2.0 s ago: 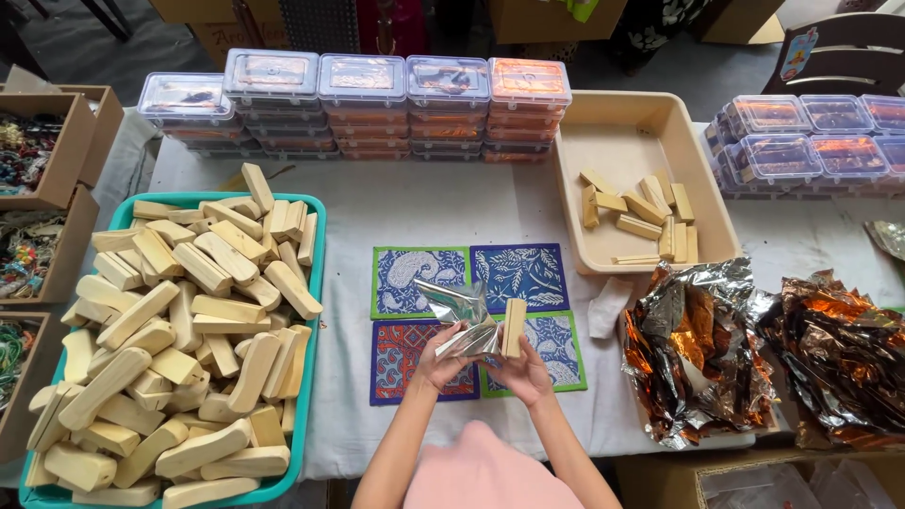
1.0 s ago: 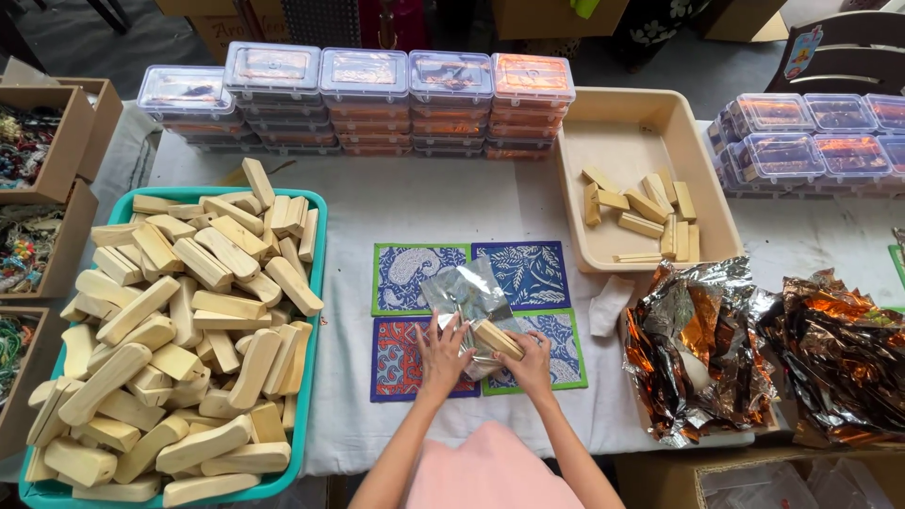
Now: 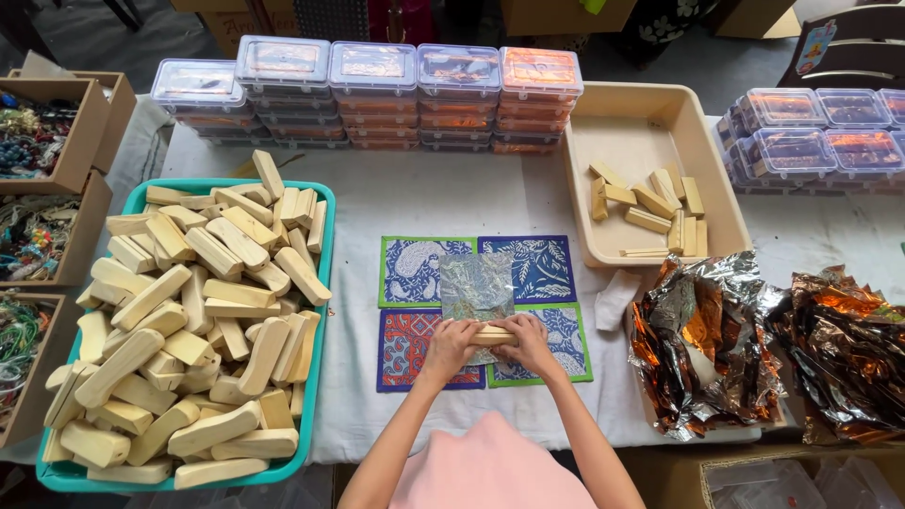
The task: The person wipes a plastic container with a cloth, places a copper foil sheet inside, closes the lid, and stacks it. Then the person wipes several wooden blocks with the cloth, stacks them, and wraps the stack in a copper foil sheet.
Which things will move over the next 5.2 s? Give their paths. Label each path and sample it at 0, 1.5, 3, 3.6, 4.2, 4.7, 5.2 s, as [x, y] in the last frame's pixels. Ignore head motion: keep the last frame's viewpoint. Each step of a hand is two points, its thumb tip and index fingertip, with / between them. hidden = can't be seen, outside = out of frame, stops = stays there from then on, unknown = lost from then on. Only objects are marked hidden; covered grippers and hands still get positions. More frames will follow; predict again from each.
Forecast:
left hand: [480, 345]/[482, 321] [471, 350]/[466, 309] [480, 365]/[473, 349] [476, 350]/[472, 328] stops
right hand: [496, 352]/[491, 325] [492, 352]/[490, 320] [498, 354]/[497, 318] [496, 357]/[496, 325] [495, 354]/[494, 320] [496, 353]/[506, 314] [495, 353]/[495, 317]

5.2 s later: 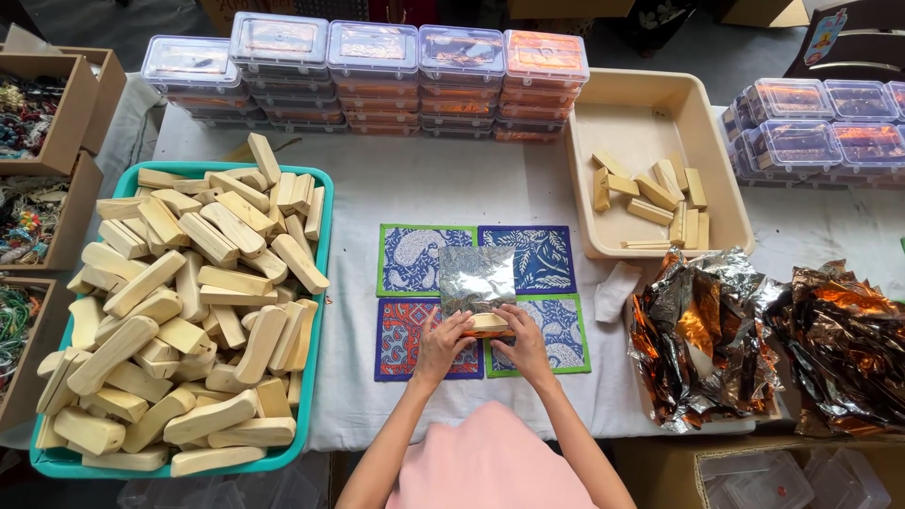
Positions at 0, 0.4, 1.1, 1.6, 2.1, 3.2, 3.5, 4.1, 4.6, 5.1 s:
left hand: [474, 339]/[473, 319] [472, 339]/[470, 318] [472, 334]/[469, 316] [470, 322]/[467, 313] [470, 332]/[473, 312] [467, 330]/[474, 310] [471, 322]/[473, 298] [470, 318]/[469, 294] [466, 312]/[471, 293] [459, 306]/[469, 286]
right hand: [492, 344]/[493, 308] [493, 343]/[496, 308] [494, 331]/[496, 309] [486, 333]/[486, 310] [486, 332]/[486, 310] [485, 331]/[480, 310] [484, 321]/[478, 297] [481, 317]/[476, 293] [483, 315]/[476, 292] [481, 311]/[480, 287]

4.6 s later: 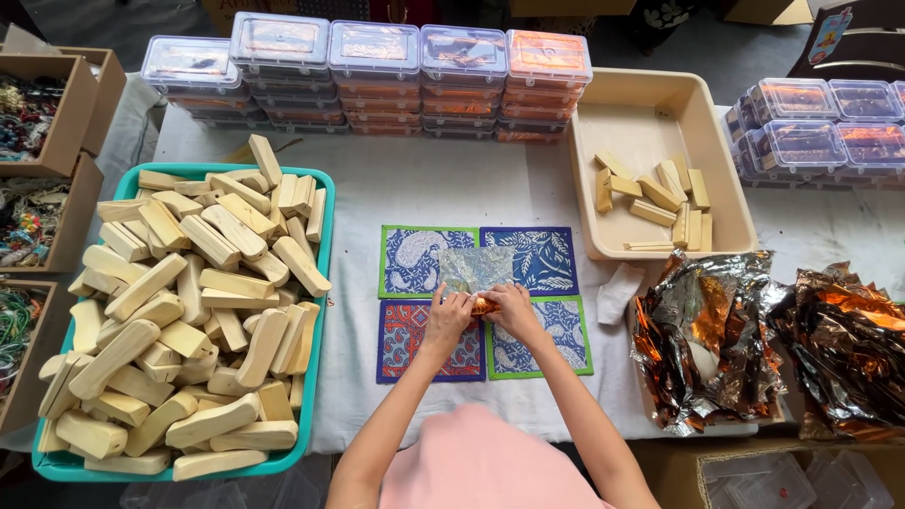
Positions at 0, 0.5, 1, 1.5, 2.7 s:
left hand: [468, 315]/[473, 296] [461, 308]/[471, 288] [467, 311]/[468, 285] [468, 310]/[468, 279] [464, 286]/[457, 271]
right hand: [485, 318]/[478, 295] [483, 313]/[482, 289] [483, 308]/[480, 283] [481, 307]/[484, 279] [481, 283]/[483, 264]

